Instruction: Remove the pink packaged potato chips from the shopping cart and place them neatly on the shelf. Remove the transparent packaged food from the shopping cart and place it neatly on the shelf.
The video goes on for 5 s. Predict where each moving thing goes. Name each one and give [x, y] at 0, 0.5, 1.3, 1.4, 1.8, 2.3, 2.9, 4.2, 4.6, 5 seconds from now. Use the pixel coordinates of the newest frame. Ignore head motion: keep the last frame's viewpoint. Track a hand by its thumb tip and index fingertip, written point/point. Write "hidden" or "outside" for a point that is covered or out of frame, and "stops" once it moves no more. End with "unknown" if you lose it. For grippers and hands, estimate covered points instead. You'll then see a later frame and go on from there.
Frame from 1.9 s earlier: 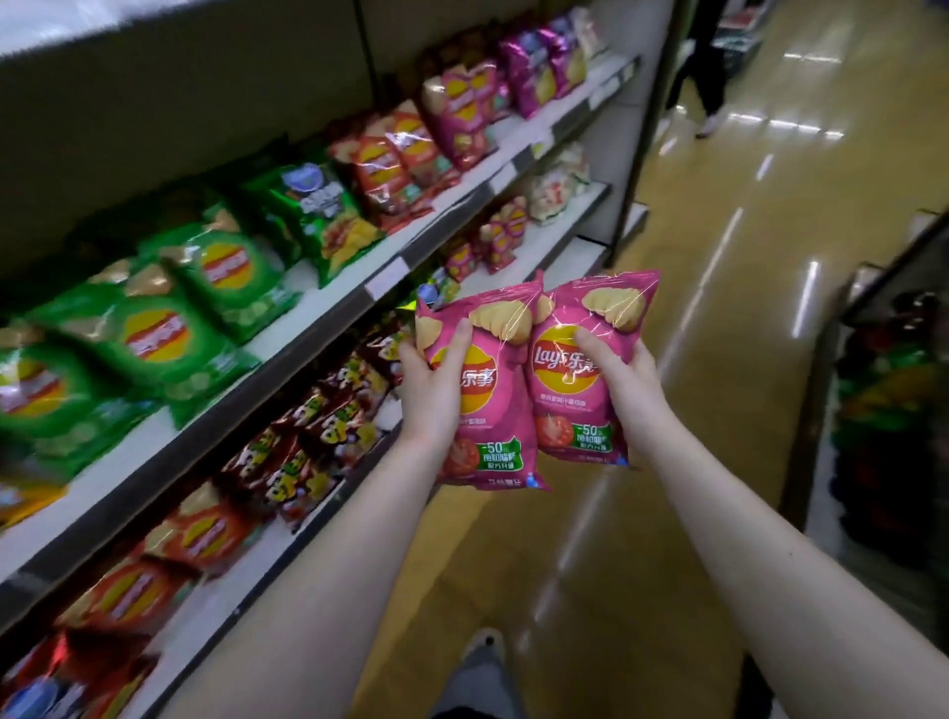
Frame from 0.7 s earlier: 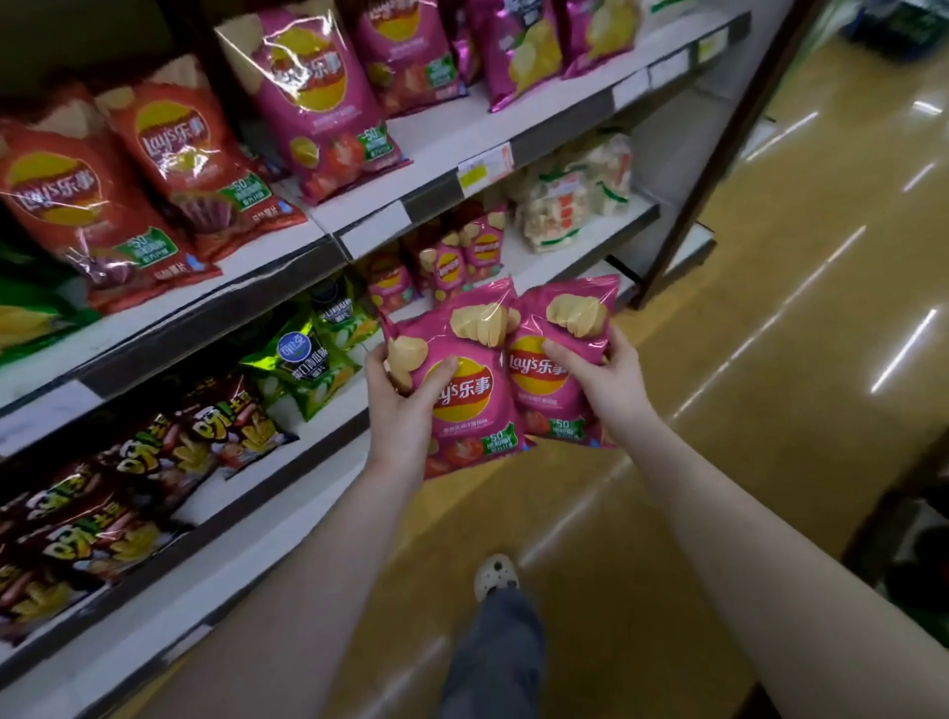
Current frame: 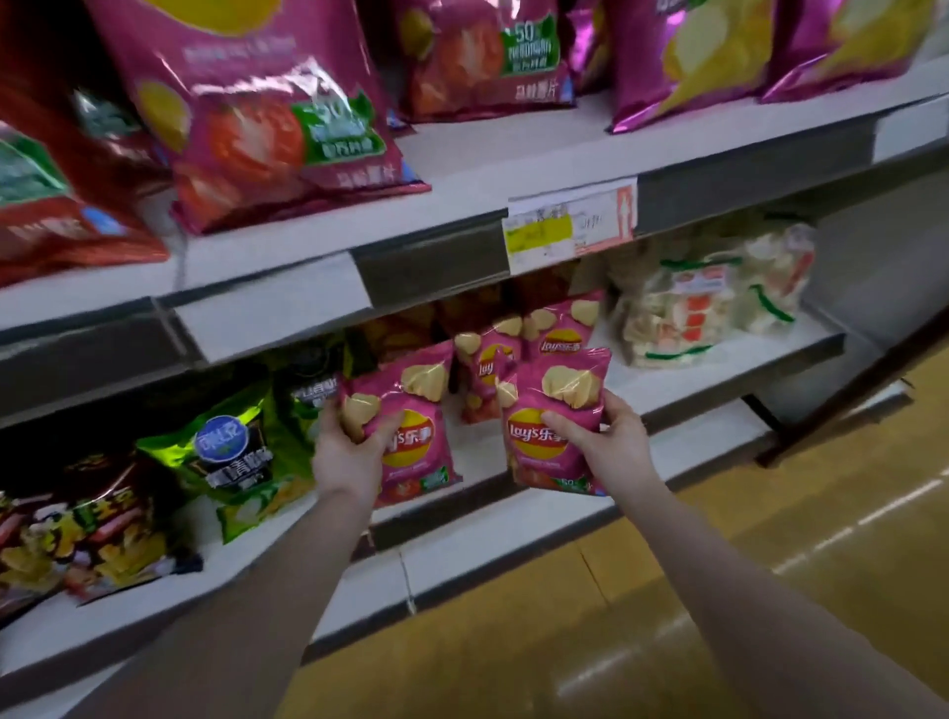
pink Lay's chip bag: [403, 427] [404, 401] stops
pink Lay's chip bag: [553, 422] [502, 395] [501, 399] [503, 399] [489, 406] stops
left hand: [403, 402]/[347, 389] [402, 381]/[362, 387] [481, 403]/[465, 393] [490, 395]/[479, 384] [413, 382]/[407, 350] unknown
right hand: [543, 413]/[566, 388] [511, 391]/[526, 362] [531, 390]/[539, 368] [539, 387]/[540, 367] [537, 369]/[509, 356] unknown

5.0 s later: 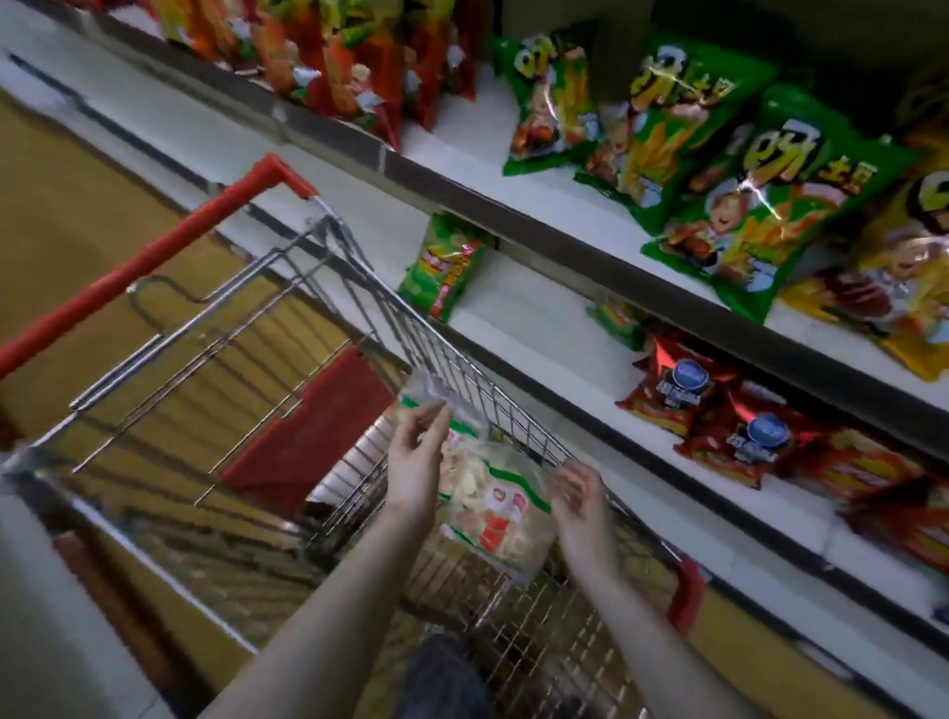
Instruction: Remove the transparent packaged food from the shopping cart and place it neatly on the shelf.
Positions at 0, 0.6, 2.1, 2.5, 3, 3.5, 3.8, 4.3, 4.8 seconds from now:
clear snack bag with green stripes: [445, 430] [440, 440] [506, 489] outside hidden hidden hidden hidden hidden
clear snack bag with green stripes: [500, 514] [496, 509] [683, 605] outside hidden hidden hidden hidden hidden
left hand: [457, 409]/[453, 408] [446, 417]/[463, 386] [618, 484]/[543, 468] unknown
right hand: [546, 487]/[558, 463] [501, 496]/[503, 451] [736, 540]/[747, 548] unknown

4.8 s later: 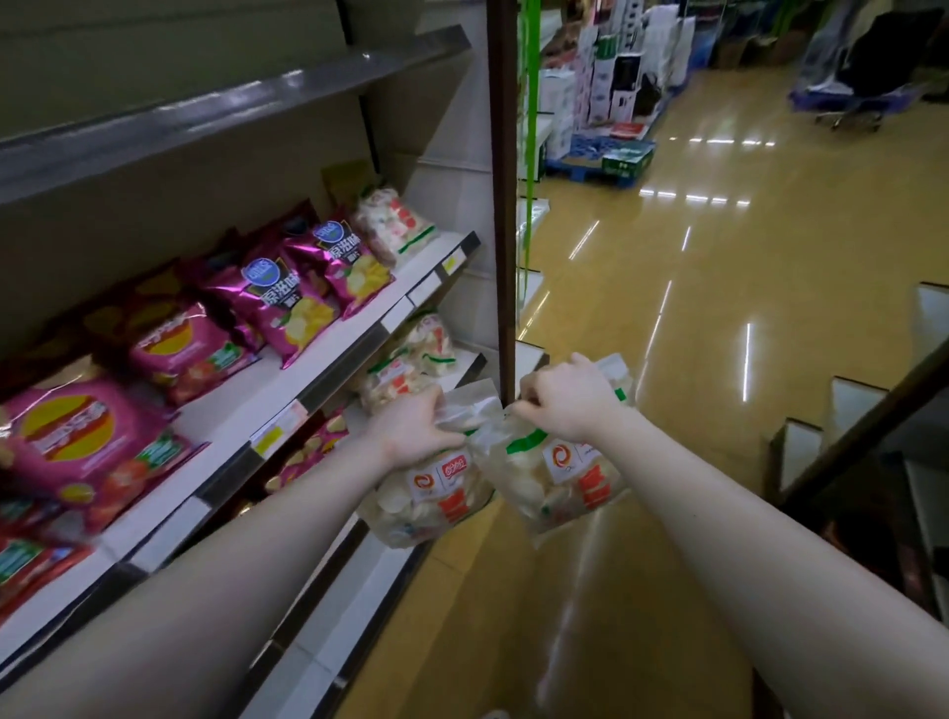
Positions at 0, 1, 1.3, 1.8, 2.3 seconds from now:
clear snack bag with green stripes: [430, 477] [428, 372] [406, 387] [408, 381] [407, 377]
clear snack bag with green stripes: [560, 457] [477, 333] [454, 340] [444, 354] [448, 343]
left hand: [472, 433]/[446, 412] [409, 356]/[411, 359] [395, 375]/[396, 374] [393, 371]/[377, 345] [422, 372]/[402, 345]
right hand: [510, 393]/[536, 405] [466, 329]/[455, 309] [446, 335]/[439, 318] [437, 344]/[422, 333] [451, 347]/[451, 321]

